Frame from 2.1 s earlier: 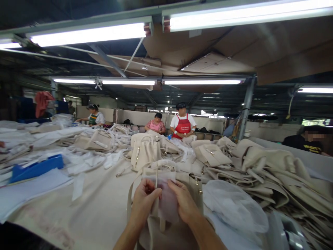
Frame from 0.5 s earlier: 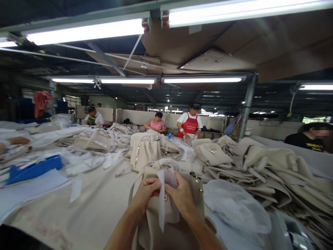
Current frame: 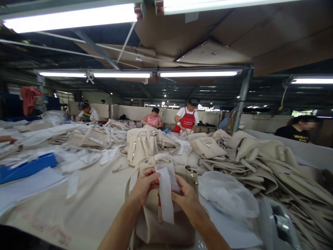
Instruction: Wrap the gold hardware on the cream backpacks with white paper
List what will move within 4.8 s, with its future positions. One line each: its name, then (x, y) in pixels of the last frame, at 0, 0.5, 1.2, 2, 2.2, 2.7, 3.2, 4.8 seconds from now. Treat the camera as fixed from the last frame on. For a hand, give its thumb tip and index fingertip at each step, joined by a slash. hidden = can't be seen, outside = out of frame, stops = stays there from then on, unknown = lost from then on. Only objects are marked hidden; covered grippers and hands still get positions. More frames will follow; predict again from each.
cream backpack with gold hardware: (164, 208) (163, 205) (165, 207) (164, 207) (165, 208) (165, 207) (165, 205) (158, 180)
white tissue paper sheet: (166, 193) (164, 191) (166, 184) (167, 184) (166, 183) (168, 186) (175, 191) (151, 186)
left hand: (163, 173)/(160, 175) (160, 183)/(163, 185) (166, 179)/(167, 185) (168, 188)/(169, 189) (169, 189)/(169, 190) (173, 187)/(172, 187) (171, 184)/(168, 181) (151, 184)/(151, 188)
right hand: (165, 191)/(166, 174) (166, 190)/(166, 174) (168, 192)/(172, 184) (175, 189)/(172, 192) (170, 192)/(169, 190) (173, 193)/(170, 174) (179, 201)/(177, 197) unknown

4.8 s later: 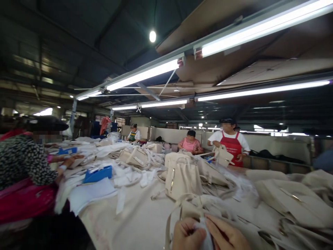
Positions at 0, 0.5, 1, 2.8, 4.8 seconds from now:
cream backpack with gold hardware: (213, 229) (218, 234) (223, 240) (221, 236) outside
white tissue paper sheet: (203, 235) (204, 239) (204, 244) (204, 239) (209, 243)

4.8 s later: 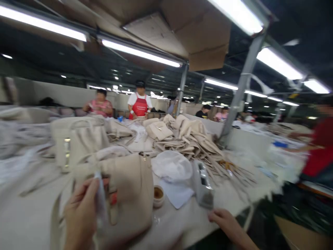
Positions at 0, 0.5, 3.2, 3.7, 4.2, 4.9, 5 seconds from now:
cream backpack with gold hardware: (116, 201) (115, 209) hidden (118, 210) stops
white tissue paper sheet: (100, 201) (101, 194) hidden (104, 210) (103, 205) (98, 209) (100, 206)
right hand: (204, 209)/(212, 219) (100, 188)/(105, 194) unknown

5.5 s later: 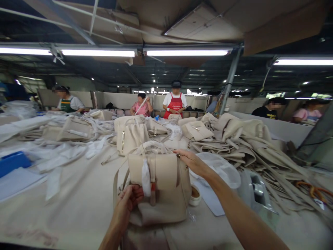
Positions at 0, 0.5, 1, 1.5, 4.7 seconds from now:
cream backpack with gold hardware: (157, 188) (159, 185) (153, 191) (135, 193) (142, 190)
white tissue paper sheet: (146, 178) (148, 175) (134, 176) hidden hidden
left hand: (134, 185)/(137, 188) (140, 186)/(141, 187) (138, 187)/(135, 177) (113, 179)/(113, 172) (121, 165)/(118, 163)
right hand: (179, 157)/(171, 152) (179, 155)/(171, 151) (176, 194)/(172, 156) (131, 214)/(125, 186) (142, 169)/(148, 153)

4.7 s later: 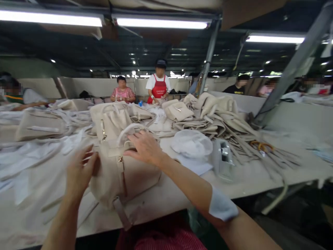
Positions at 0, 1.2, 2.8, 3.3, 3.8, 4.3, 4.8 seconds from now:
cream backpack with gold hardware: (125, 174) (124, 172) (131, 154) (130, 160) (130, 166) (130, 173) (128, 174)
small white paper piece: hidden hidden hidden hidden (177, 153) (127, 185) (124, 177)
left hand: (98, 155)/(96, 153) (194, 227)/(204, 215) unknown
right hand: (122, 154)/(128, 138) (125, 150)/(131, 140) (152, 149)/(148, 142) (195, 144)/(192, 148) (176, 154)/(176, 154) (130, 184)/(128, 180) (128, 171)/(132, 173)

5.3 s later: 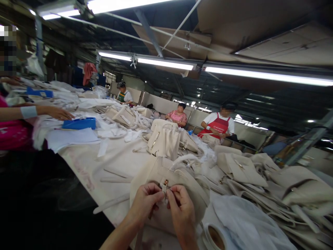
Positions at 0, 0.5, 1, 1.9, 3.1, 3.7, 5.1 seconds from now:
left hand: (166, 192)/(160, 198) (166, 191)/(157, 191) (167, 193)/(161, 193) (167, 193)/(164, 199) (163, 199)/(167, 198) (167, 192)/(162, 200) unknown
right hand: (168, 189)/(169, 194) (166, 189)/(169, 192) (167, 193)/(164, 194) (164, 189)/(164, 189) (164, 184)/(163, 193) (167, 184)/(164, 192) outside

